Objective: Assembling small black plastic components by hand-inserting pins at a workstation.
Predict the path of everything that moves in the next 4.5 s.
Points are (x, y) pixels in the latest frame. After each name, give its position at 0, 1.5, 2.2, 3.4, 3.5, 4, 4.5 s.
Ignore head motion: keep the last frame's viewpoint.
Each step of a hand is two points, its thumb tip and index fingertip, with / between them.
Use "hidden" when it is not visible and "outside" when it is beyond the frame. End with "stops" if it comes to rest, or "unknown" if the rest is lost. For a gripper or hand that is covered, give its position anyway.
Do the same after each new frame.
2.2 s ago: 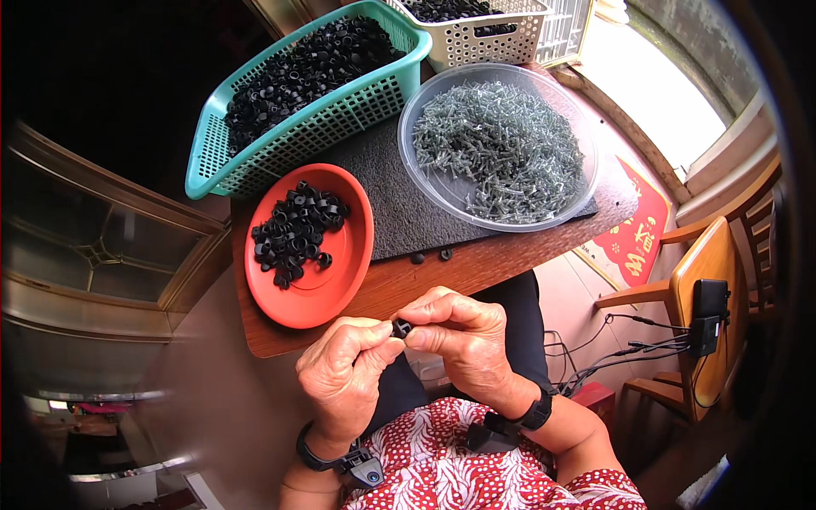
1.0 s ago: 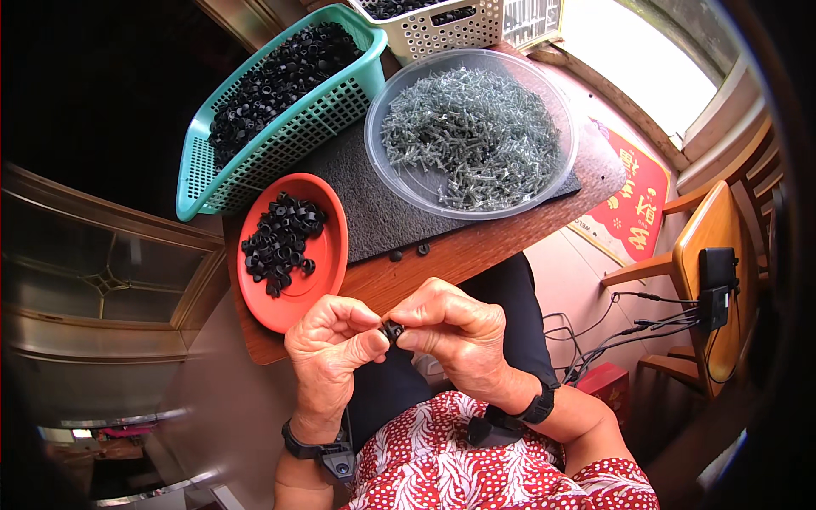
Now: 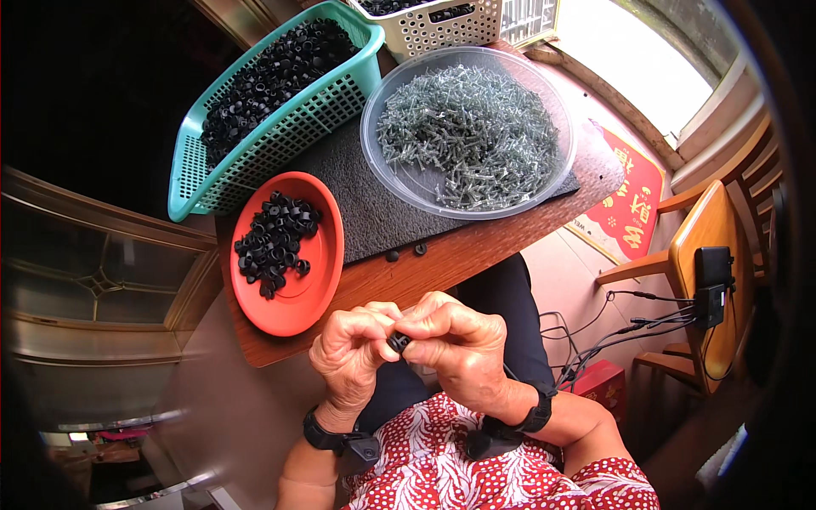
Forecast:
black plastic cap assembly: (398, 342) (395, 355) (401, 270) hidden hidden hidden hidden
black plastic cap: (302, 266) (302, 266) (302, 266) (308, 283) (308, 288) (312, 310) (312, 310)
left hand: (394, 353)/(378, 331) (395, 369)/(370, 343) (356, 335)/(365, 331) (323, 290)/(314, 279) (313, 296)/(308, 287) (271, 303)/(266, 291) (299, 300)/(294, 293)
right hand: (401, 351)/(403, 333) (400, 365)/(400, 347) (415, 269)/(409, 243) (456, 158)/(437, 148) (448, 212)/(431, 204) (414, 285)/(400, 277) (458, 265)/(450, 260)

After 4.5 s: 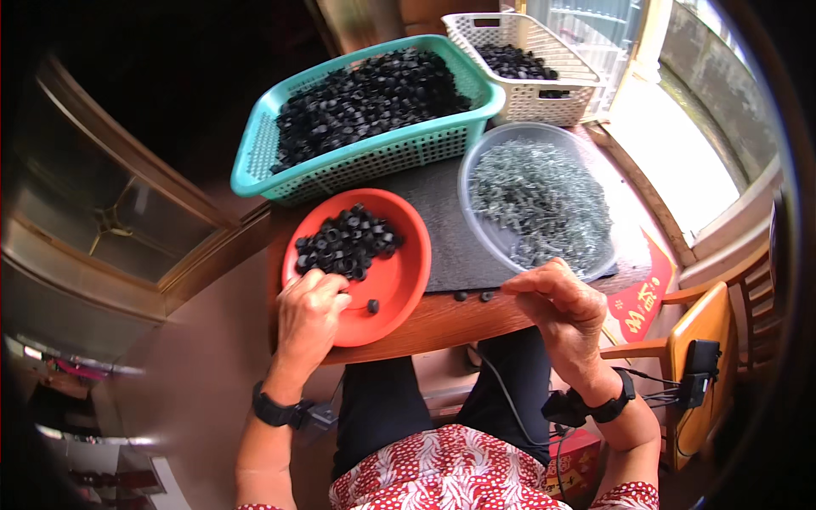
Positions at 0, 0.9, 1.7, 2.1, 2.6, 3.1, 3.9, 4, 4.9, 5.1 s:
small black plastic insert: hidden (350, 329) (420, 372) (427, 382) (435, 387) (438, 387) (441, 362) (444, 362) (452, 336) hidden
left hand: (345, 299)/(342, 290) (331, 326)/(344, 316) (402, 370)/(419, 359) (415, 379)/(421, 373) (422, 382)/(428, 378) (427, 383)/(432, 377) (429, 361)/(435, 351) (430, 361)/(437, 351) (440, 321)/(449, 323) (476, 281)/(468, 255)
right hand: (519, 297)/(518, 290) (514, 233)/(505, 227) (497, 227)/(493, 224) (493, 230)/(487, 229) (500, 232)/(498, 231) (492, 235)/(489, 231) (522, 232)/(517, 232) (523, 233)/(517, 231) (523, 221)/(512, 212) (520, 226)/(507, 221)

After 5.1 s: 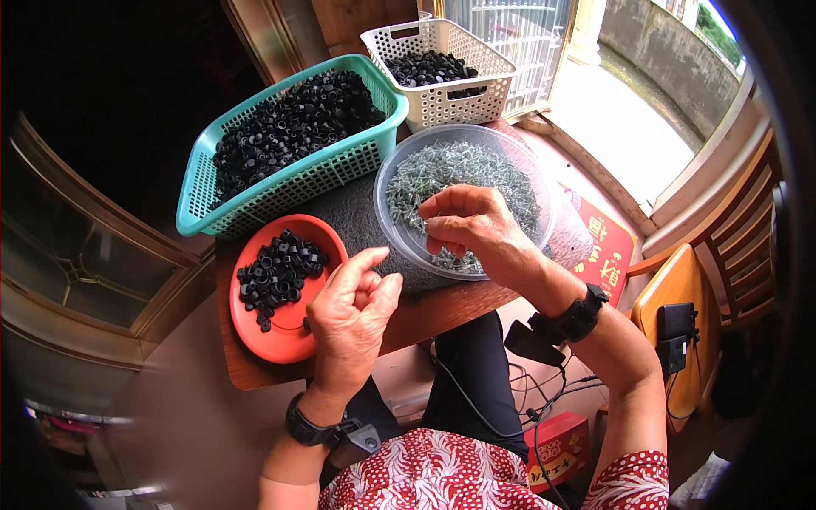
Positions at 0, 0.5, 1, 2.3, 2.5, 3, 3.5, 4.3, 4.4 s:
small black plastic insert: hidden hidden hidden (306, 353) (308, 354) (320, 353) (320, 352) (327, 373) (327, 373)
small metal pin: (422, 222) (386, 257) (330, 294) (316, 347) (318, 349) (324, 353) (325, 350) hidden hidden
left hand: (396, 281)/(386, 258) (367, 289)/(376, 273) (323, 309)/(322, 303) (296, 353)/(303, 339) (302, 353)/(306, 341) (315, 350)/(317, 341) (321, 356)/(320, 340) (328, 376)/(327, 362) (327, 376)/(326, 363)
right hand: (433, 222)/(423, 219) (393, 257)/(387, 254) (335, 296)/(332, 289) (328, 356)/(327, 334) (329, 357)/(331, 335) (340, 353)/(333, 340) (339, 354)/(336, 335) (339, 380)/(338, 371) (339, 379)/(337, 372)

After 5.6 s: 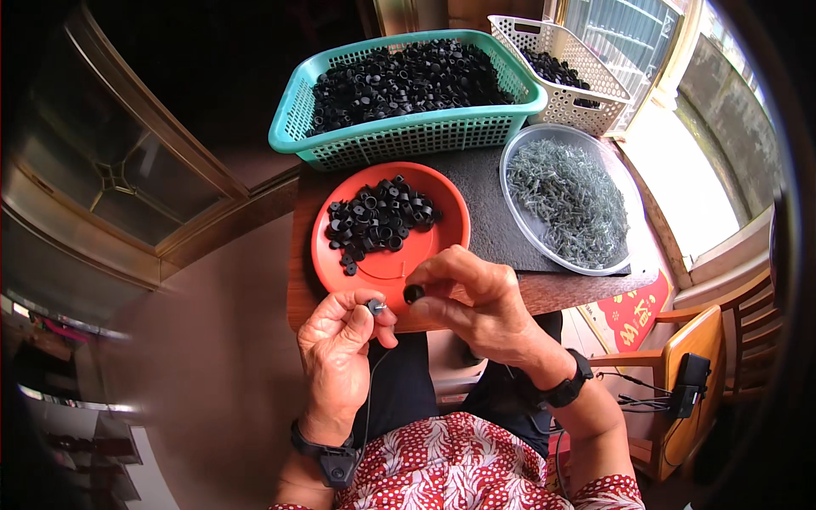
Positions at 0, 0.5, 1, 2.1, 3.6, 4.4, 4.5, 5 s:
black plastic cap: (413, 293) (433, 318) (440, 323) (431, 321) (425, 322) (466, 335) (467, 336) (463, 330)
small black plastic insert: (375, 307) (409, 317) (424, 324) (406, 321) (396, 328) (438, 334) stops
small metal pin: (383, 307) (422, 317) (435, 324) (413, 322) (405, 329) (450, 335) stops
left hand: (364, 304)/(376, 303) (407, 320)/(409, 305) (424, 329)/(418, 312) (396, 322)/(401, 308) (382, 327)/(396, 318) (435, 337)/(434, 321) (440, 336)/(435, 320) (445, 336)/(435, 323)
right hand: (419, 308)/(416, 280) (438, 334)/(447, 305) (440, 339)/(450, 313) (436, 337)/(439, 309) (556, 469)/(541, 455) (477, 349)/(476, 315) (478, 352)/(477, 318) (479, 342)/(474, 313)

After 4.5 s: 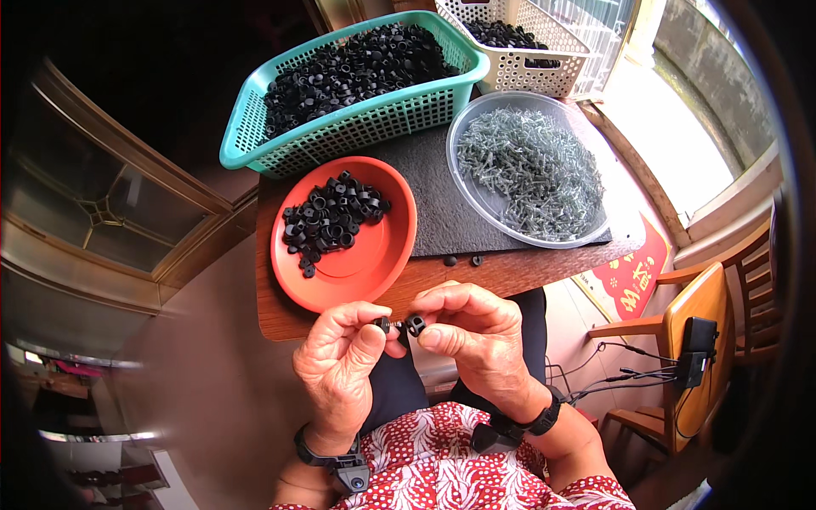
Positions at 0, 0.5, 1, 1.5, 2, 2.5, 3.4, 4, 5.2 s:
black plastic cap: (414, 325) (413, 319) (409, 327) (420, 322) (418, 323) (417, 323) (415, 327) (421, 331) (427, 337)
small black plastic insert: (381, 325) (389, 327) (397, 328) (400, 326) (403, 325) (408, 325) (405, 328) hidden hidden
left hand: (377, 329)/(378, 312) (388, 328)/(381, 314) (395, 333)/(388, 316) (399, 333)/(394, 314) (400, 333)/(394, 315) (406, 332)/(399, 316) (406, 336)/(397, 322) (414, 341)/(401, 329) (420, 344)/(402, 336)
right hand: (425, 342)/(420, 305) (428, 330)/(421, 301) (414, 339)/(413, 309) (436, 331)/(422, 306) (435, 329)/(421, 310) (432, 330)/(423, 307) (423, 338)/(421, 315) (426, 345)/(427, 322) (434, 350)/(439, 326)

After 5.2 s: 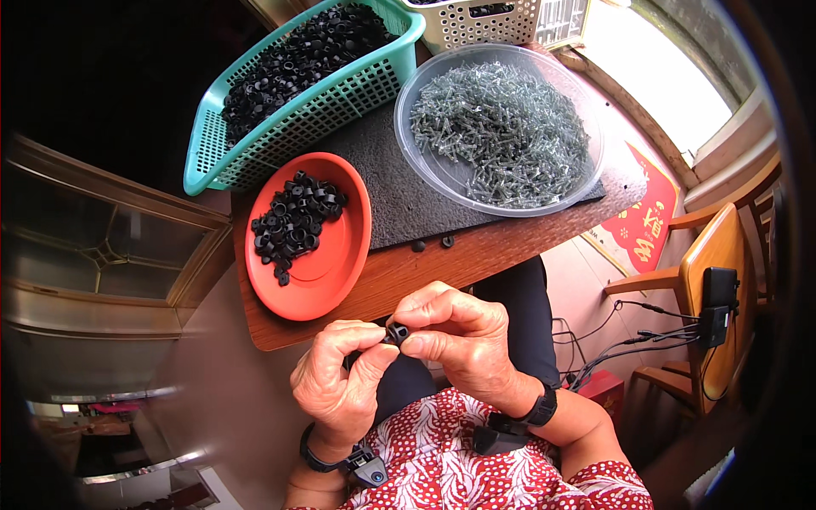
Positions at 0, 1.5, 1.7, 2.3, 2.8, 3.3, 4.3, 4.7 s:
black plastic cap: (396, 334) (406, 337) (407, 340) (399, 340) (407, 348) (407, 333) hidden hidden
left hand: (391, 342)/(369, 335) (404, 344)/(386, 334) (405, 347)/(388, 341) (393, 348)/(374, 322) (404, 360)/(386, 335) (402, 349)/(385, 324) (299, 291)/(292, 279) (316, 280)/(310, 277)
right hand: (406, 347)/(405, 322) (408, 347)/(415, 330) (409, 353)/(414, 330) (408, 351)/(409, 332) (411, 361)/(414, 342) (413, 343)/(412, 324) (480, 13)/outside (474, 122)/(460, 104)

